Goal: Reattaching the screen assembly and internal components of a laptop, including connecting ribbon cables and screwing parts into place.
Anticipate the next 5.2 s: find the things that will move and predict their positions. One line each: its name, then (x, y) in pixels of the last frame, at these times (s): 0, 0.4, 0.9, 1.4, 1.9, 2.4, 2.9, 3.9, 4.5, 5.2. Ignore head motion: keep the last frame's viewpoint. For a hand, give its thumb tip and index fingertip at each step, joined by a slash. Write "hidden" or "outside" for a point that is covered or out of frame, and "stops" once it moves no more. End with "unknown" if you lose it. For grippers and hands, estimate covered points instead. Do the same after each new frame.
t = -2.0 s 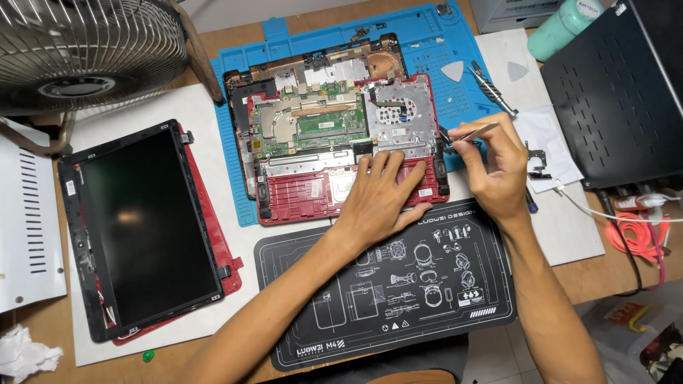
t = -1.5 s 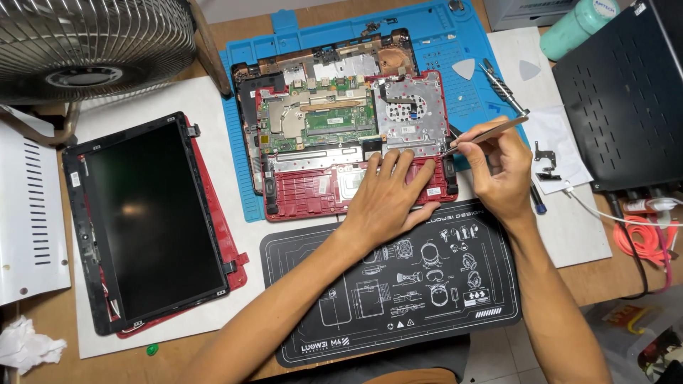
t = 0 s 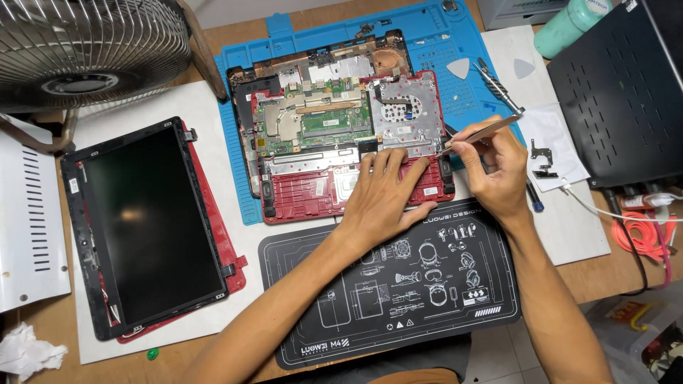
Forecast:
metal tweezers: (483, 133) (479, 137) (480, 135) (483, 134) (475, 140) (485, 134) (473, 120) (458, 133) (507, 105) (491, 115)
left hand: (430, 204)/(425, 164) (430, 204)/(425, 166) (431, 203)/(425, 163) (431, 204)/(419, 157) (432, 206)/(417, 157) (433, 205)/(427, 161) (435, 203)/(441, 165) (437, 201)/(448, 170) (436, 200)/(444, 162) (434, 200)/(436, 164)
right hand: (458, 139)/(458, 136) (458, 139)/(456, 136) (458, 139)/(456, 136) (459, 140)/(457, 137) (449, 144)/(450, 141) (460, 138)/(460, 135) (449, 142)/(459, 131) (444, 145)/(449, 137) (505, 112)/(505, 103) (496, 121)/(492, 111)

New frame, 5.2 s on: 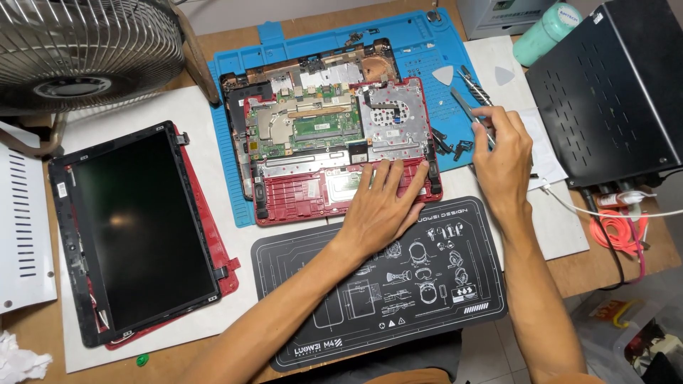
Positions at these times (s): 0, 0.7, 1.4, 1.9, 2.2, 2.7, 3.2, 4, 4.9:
metal tweezers: (473, 117) (461, 122) (455, 125) stops
left hand: (422, 201)/(424, 166) (421, 197)/(412, 166) (340, 165)/(332, 148) (346, 171)/(346, 152) (351, 171)/(352, 154) (350, 171)/(352, 157) (346, 175)/(352, 158) (342, 173)/(348, 156) (347, 173)/(343, 153)
right hand: (480, 125)/(475, 115) (470, 128)/(465, 120) (426, 133)/(421, 126) (359, 154)/(348, 146) (362, 155)/(353, 147) (358, 159)/(352, 148) (360, 161)/(355, 151) (359, 159)/(357, 144) (358, 159)/(371, 147)

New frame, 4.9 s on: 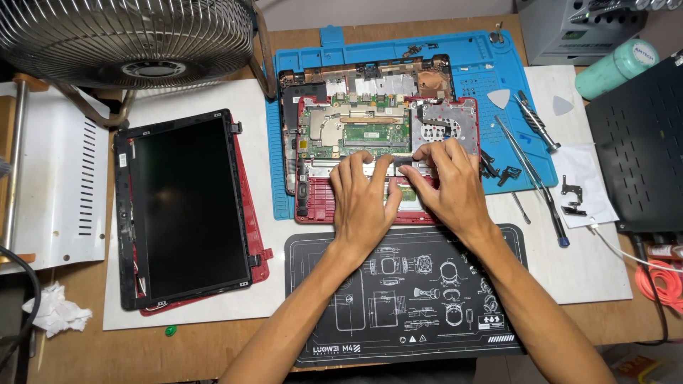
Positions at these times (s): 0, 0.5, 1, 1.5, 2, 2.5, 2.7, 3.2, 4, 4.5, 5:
red laptop palmrest with motherboard: (387, 160) (387, 160) (387, 160) (387, 160) (387, 160) (387, 160) (387, 160) (387, 160) (386, 161) (385, 164) (385, 184)
left hand: (390, 182)/(389, 162) (391, 182)/(393, 167) (390, 183)/(396, 164) (390, 177)/(395, 164) (398, 156)/(398, 156) (398, 155)/(395, 159) (397, 155)/(395, 160) (388, 159)/(395, 158) (313, 159)/(308, 140) (295, 158)/(295, 152) (294, 160)/(287, 155)
right hand: (404, 170)/(418, 160) (403, 166)/(418, 159) (411, 161)/(418, 161) (406, 158)/(409, 156) (409, 157)/(410, 156) (411, 158)/(409, 153) (416, 159)/(413, 154) (419, 158)/(414, 153) (471, 132)/(471, 126) (475, 129)/(474, 127) (474, 129)/(476, 131)

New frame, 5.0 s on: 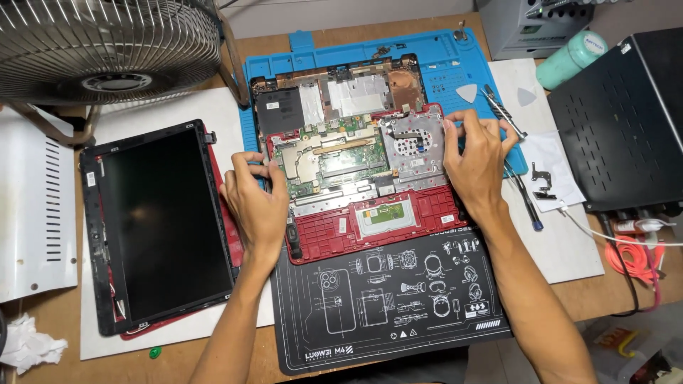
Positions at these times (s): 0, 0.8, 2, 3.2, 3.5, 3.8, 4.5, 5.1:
red laptop palmrest with motherboard: (365, 183) (359, 185) (364, 208) (367, 217) stops
black laptop bottom cover: (337, 99) (337, 99) (341, 120) (344, 124) stops
left hand: (272, 166)/(264, 161) (293, 171)/(263, 141) (287, 173)/(270, 158) (291, 168)/(275, 161) stops
right hand: (446, 124)/(448, 125) (423, 136)/(431, 113) (423, 138)/(444, 138) (527, 108)/(532, 107) (510, 118)/(513, 109) (499, 124)/(509, 120) (494, 125)/(491, 104) (503, 118)/(495, 103)

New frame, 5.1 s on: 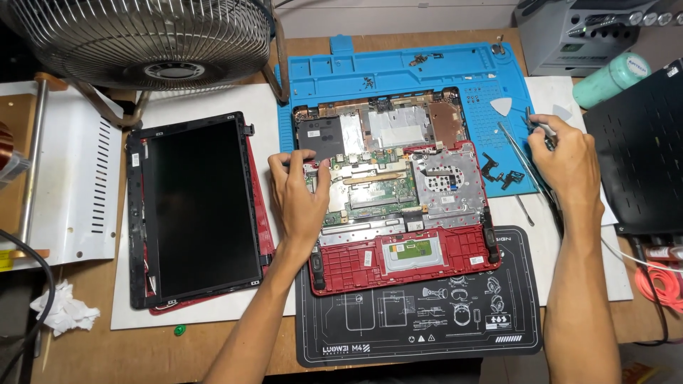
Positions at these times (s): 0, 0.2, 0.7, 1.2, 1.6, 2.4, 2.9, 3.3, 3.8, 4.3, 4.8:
black and silver precision screwdriver: (545, 131) (544, 132) (542, 137) (543, 143) (553, 135) (385, 81) (324, 75) (354, 94) (356, 107) (351, 122) (352, 117)
left hand: (324, 164)/(315, 157) (324, 164)/(315, 156) (325, 164)/(316, 156) (325, 164)/(316, 156) (325, 164)/(316, 157) (314, 163)/(308, 160) (308, 162)/(303, 157) (314, 161)/(307, 156) (329, 162)/(313, 155) (329, 162)/(322, 160) (320, 161)/(322, 158)
right hand: (540, 133)/(531, 118) (530, 131)/(529, 118) (536, 138)/(531, 119) (537, 150)/(531, 117) (543, 136)/(549, 111) (362, 97)/(367, 80) (306, 88)/(309, 79) (333, 98)/(341, 94) (339, 104)/(350, 112) (340, 122)/(348, 124) (341, 122)/(343, 117)

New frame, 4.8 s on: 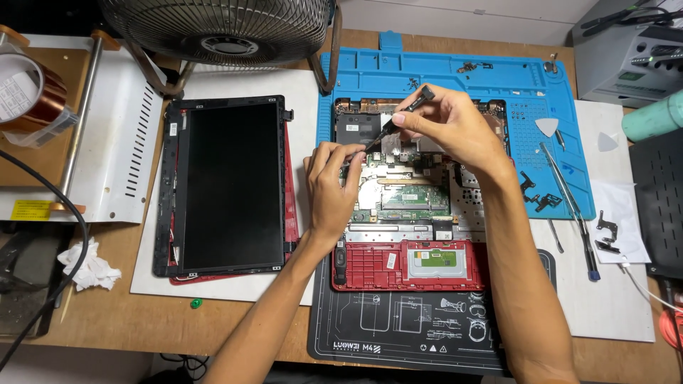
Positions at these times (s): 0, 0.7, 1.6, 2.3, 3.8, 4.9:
black and silver precision screwdriver: (403, 115) (393, 116) (386, 124) (412, 87) (357, 76) (363, 76)
left hand: (361, 155)/(363, 152) (353, 152)/(361, 152) (336, 162)/(345, 142) (353, 154)/(354, 156) stops
right hand: (392, 119)/(393, 114) (390, 127)/(388, 113) (376, 139)/(374, 119) (404, 92)/(399, 92) (351, 85)/(349, 83) (361, 86)/(372, 87)

